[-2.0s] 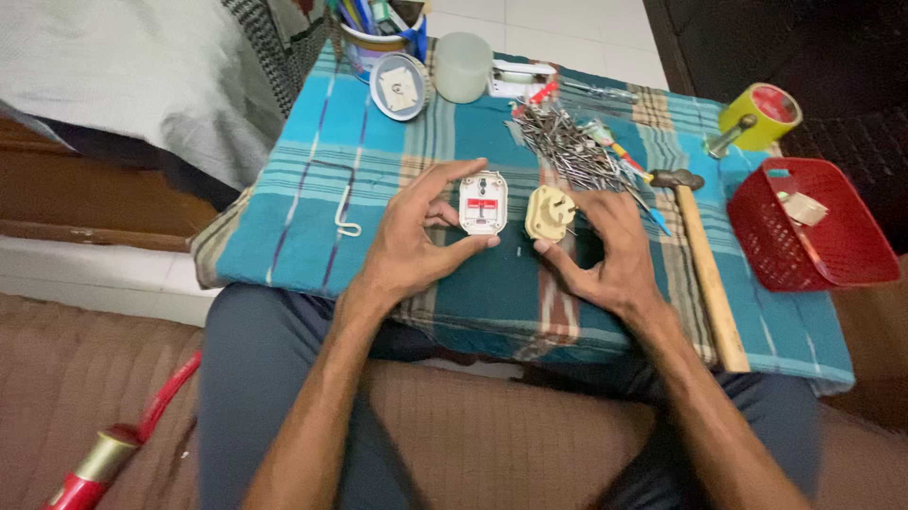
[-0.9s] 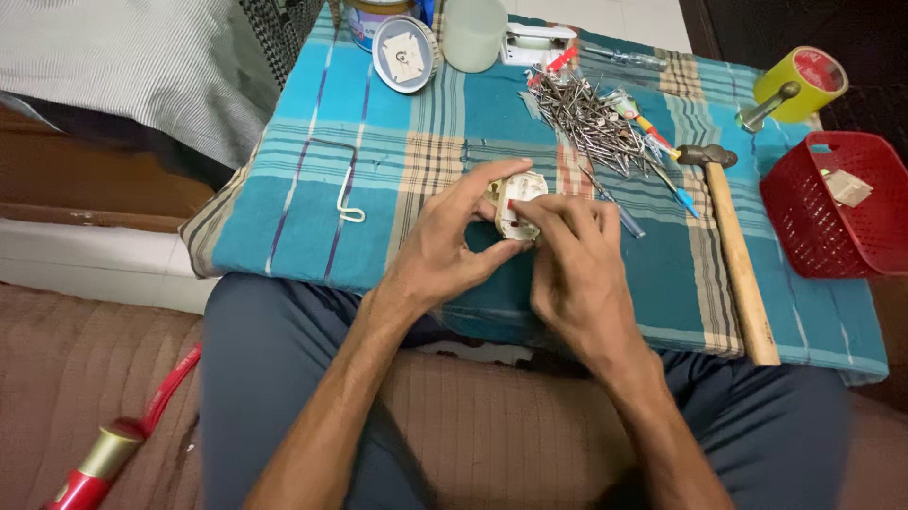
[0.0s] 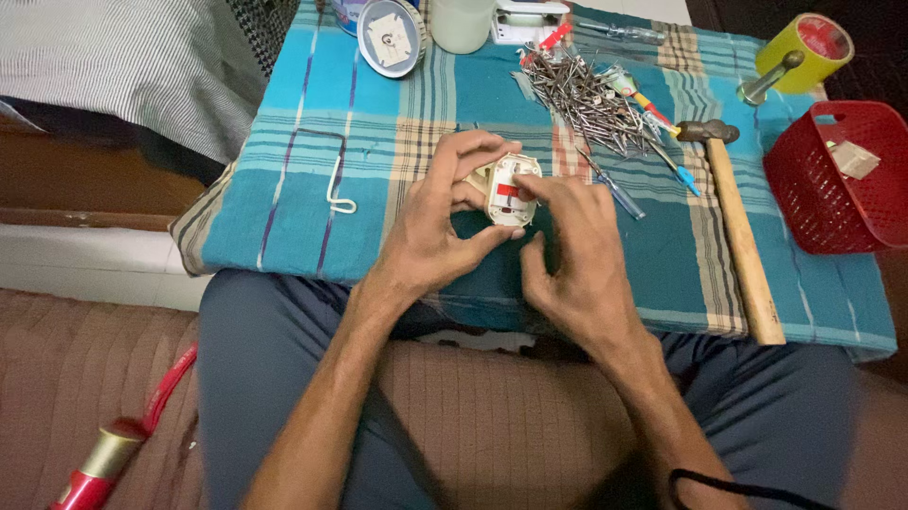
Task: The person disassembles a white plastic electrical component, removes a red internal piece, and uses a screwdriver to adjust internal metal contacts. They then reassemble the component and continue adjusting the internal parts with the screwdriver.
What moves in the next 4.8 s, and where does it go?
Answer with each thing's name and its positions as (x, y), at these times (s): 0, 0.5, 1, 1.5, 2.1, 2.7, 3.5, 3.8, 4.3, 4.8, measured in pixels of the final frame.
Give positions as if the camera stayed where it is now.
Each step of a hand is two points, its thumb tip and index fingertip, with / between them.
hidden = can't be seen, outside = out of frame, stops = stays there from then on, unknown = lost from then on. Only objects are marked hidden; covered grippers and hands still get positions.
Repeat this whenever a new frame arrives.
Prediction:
white plastic adapter cover: (514, 190) (509, 192) (506, 192) (517, 210) (522, 204) (459, 144) (416, 145) (420, 151) (442, 163) (448, 165)
cream adapter base with metal contacts: (480, 180) (480, 180) (480, 180) (480, 180) (480, 180) (480, 180) (480, 180) (485, 161) (494, 156) (489, 181)
small red plastic piece: (508, 190) (502, 192) (503, 191) (514, 208) (557, 184) (551, 175) (568, 182) (535, 152) (516, 203) hidden
left hand: (516, 234)/(497, 141) (515, 235)/(503, 143) (517, 228)/(500, 146) (521, 257)/(524, 156) (518, 249)/(525, 153) (461, 163)/(442, 116) (418, 155)/(405, 114) (428, 160)/(409, 112) (470, 154)/(473, 126) (484, 177)/(487, 153)
right hand: (539, 238)/(523, 176) (527, 241)/(507, 194) (505, 246)/(509, 191) (520, 221)/(521, 202) (558, 193)/(554, 183) (558, 185)/(550, 174) (525, 196)/(532, 166) (491, 155)/(503, 146) (521, 172)/(501, 154) (536, 181)/(513, 175)

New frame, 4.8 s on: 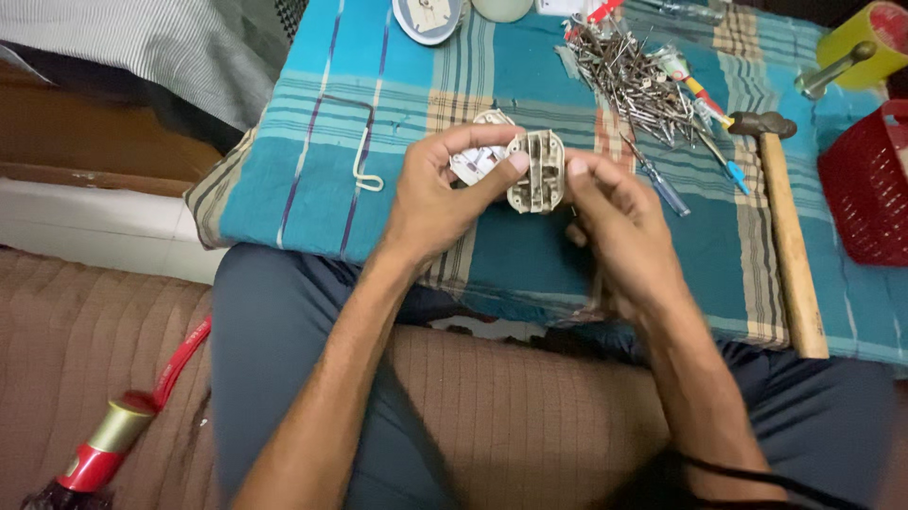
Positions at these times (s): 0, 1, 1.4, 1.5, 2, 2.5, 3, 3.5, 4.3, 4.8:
white plastic adapter cover: (482, 150) (504, 167) (505, 168) (505, 167) (502, 164) (495, 164) (492, 163) (493, 163) (490, 158) (474, 140)
cream adapter base with metal contacts: (535, 171) (545, 206) (545, 210) (546, 210) (544, 207) (543, 199) (541, 198) (546, 198) (548, 197) (541, 201)
left hand: (522, 165)/(525, 138) (529, 181)/(538, 171) (535, 181)/(541, 170) (536, 181)/(541, 170) (535, 171)/(538, 166) (537, 182)/(533, 157) (536, 178)/(530, 160) (536, 179)/(530, 161) (534, 174)/(529, 152) (492, 154)/(492, 84)
right hand: (576, 172)/(549, 164) (559, 184)/(546, 193) (561, 184)/(548, 191) (561, 186)/(547, 194) (570, 170)/(552, 201) (563, 206)/(565, 180) (554, 219)/(557, 180) (556, 221)/(557, 180) (550, 234)/(553, 185) (579, 224)/(577, 182)

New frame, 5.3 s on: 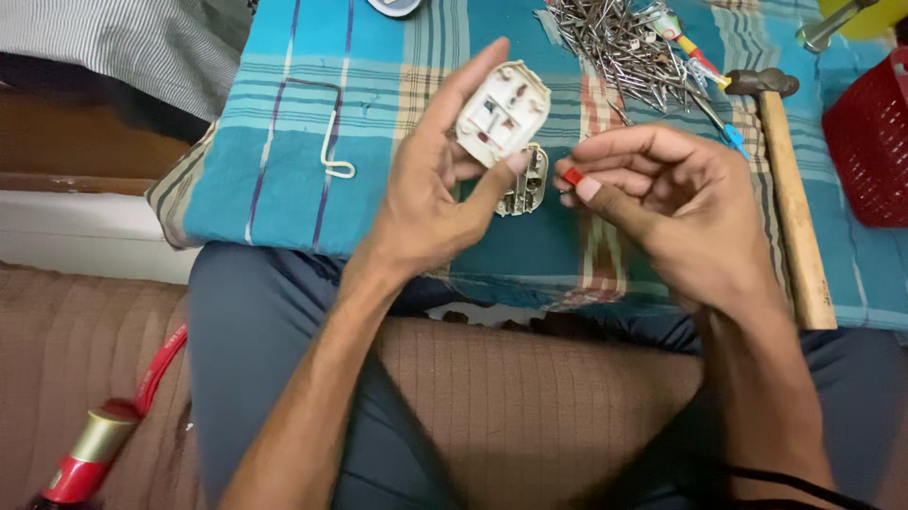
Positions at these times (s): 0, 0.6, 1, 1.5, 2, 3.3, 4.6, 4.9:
white plastic adapter cover: (502, 113) (542, 156) (547, 159) (543, 163) (546, 163) (544, 173) (552, 169) (548, 159)
small red plastic piece: (572, 176) (574, 161) (590, 144) (566, 154) (571, 149) (549, 166) (554, 165) (561, 154)
left hand: (524, 164)/(496, 51) (561, 226)/(545, 95) (565, 226)/(547, 104) (563, 220)/(552, 104) (559, 215)/(551, 104) (558, 228)/(557, 118) (553, 217)/(559, 116) (549, 204)/(553, 108)
right hand: (583, 184)/(578, 147) (584, 177)/(592, 131) (596, 156)/(605, 124) (571, 174)/(617, 93) (586, 157)/(615, 103) (566, 182)/(575, 130) (570, 176)/(581, 120) (577, 166)/(592, 112)

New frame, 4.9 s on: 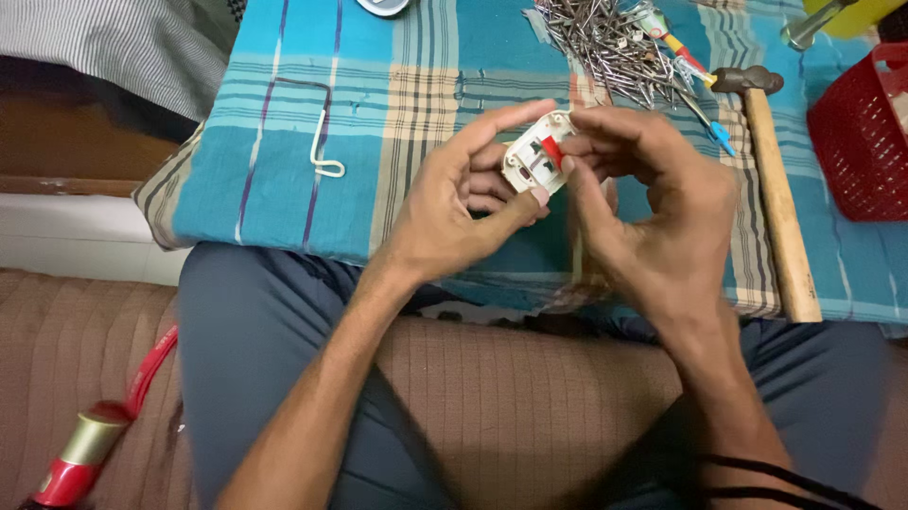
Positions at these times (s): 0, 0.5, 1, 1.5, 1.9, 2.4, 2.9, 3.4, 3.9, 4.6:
small red plastic piece: (552, 150) (534, 151) (531, 152) (529, 155) (537, 144) (532, 156) (526, 156) (527, 156) (544, 160) (528, 139)
left hand: (540, 201)/(543, 104) (528, 164)/(534, 105) (536, 163)/(533, 105) (535, 163)/(534, 107) (534, 161)/(536, 105) (533, 169)/(533, 107) (531, 170)/(532, 110) (534, 169)/(538, 108) (545, 176)/(552, 110) (529, 161)/(529, 92)
right hand: (568, 162)/(582, 108) (549, 162)/(567, 122) (546, 166)/(564, 115) (550, 167)/(555, 130) (555, 154)/(577, 113) (552, 160)/(574, 119) (548, 167)/(561, 135) (548, 166)/(562, 130) (562, 167)/(598, 102) (555, 178)/(549, 120)

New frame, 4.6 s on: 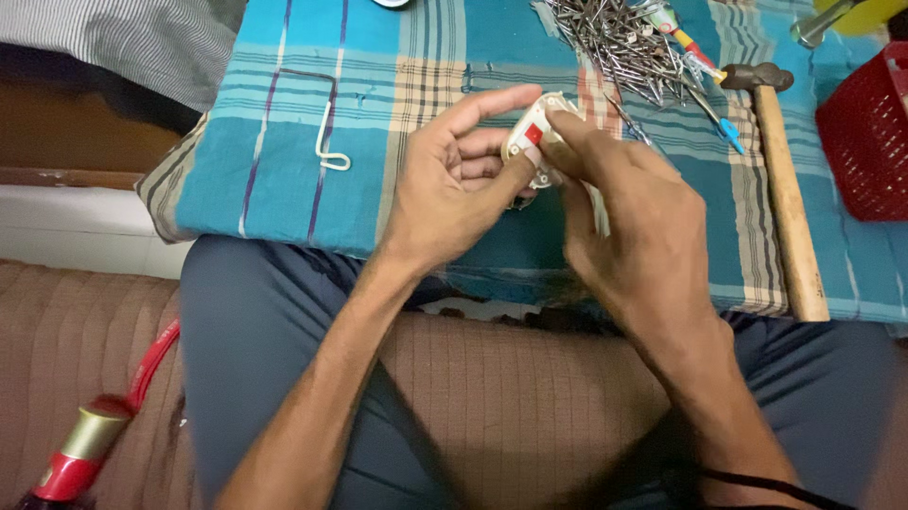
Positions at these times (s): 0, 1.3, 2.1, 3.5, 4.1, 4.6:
white plastic adapter cover: (541, 139) (465, 83) (484, 107) (488, 92) stops
cream adapter base with metal contacts: (522, 195) (522, 195) (550, 92) (569, 76) (574, 62) (573, 66)
small red plastic piece: (535, 135) (463, 87) (479, 110) (469, 113) hidden hidden
left hand: (535, 157)/(535, 87) (474, 116)/(437, 16) (482, 128)/(467, 59) (528, 171)/(516, 115) (532, 151)/(509, 127) (552, 174)/(526, 57)
right hand: (561, 175)/(557, 115) (549, 179)/(568, 105) (546, 98)/(560, 76) (569, 128)/(587, 74) (568, 147)/(580, 75) (576, 154)/(586, 84)

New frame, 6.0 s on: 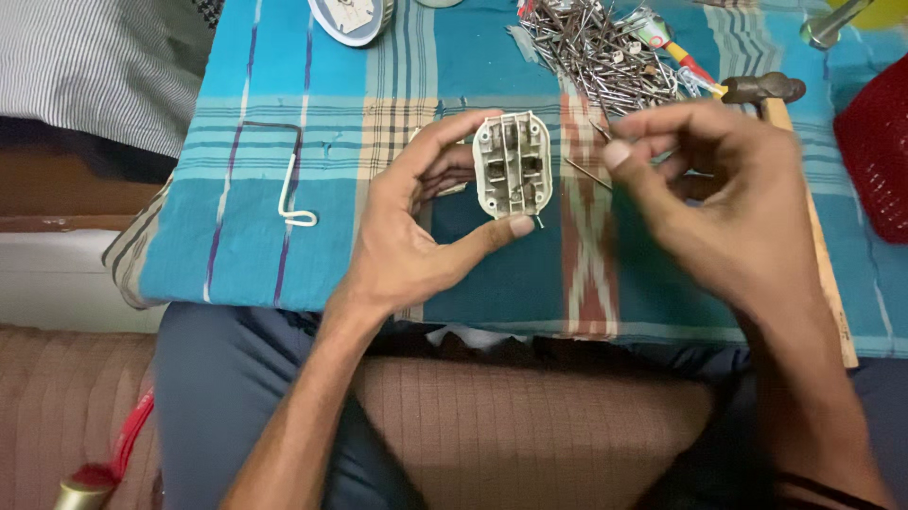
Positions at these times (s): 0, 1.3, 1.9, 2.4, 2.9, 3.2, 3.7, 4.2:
cream adapter base with metal contacts: (512, 166) (508, 180) (503, 183) (506, 186) (503, 183) (503, 182) (504, 184) (510, 186)
small screwdriver with clear blue handle: (624, 147) (679, 136) (615, 160) (594, 171) (575, 188) (582, 187) (579, 192) (590, 180)
left hand: (522, 228)/(492, 111) (521, 238)/(491, 133) (518, 242)/(485, 137) (521, 244)/(484, 140) (519, 240)/(478, 144) (519, 240)/(480, 142) (520, 236)/(483, 148) (518, 246)/(496, 117)
right hand: (615, 155)/(617, 135) (688, 136)/(700, 119) (631, 157)/(644, 116) (588, 172)/(611, 127) (571, 196)/(599, 154) (580, 199)/(610, 157) (583, 207)/(600, 155) (583, 198)/(627, 118)

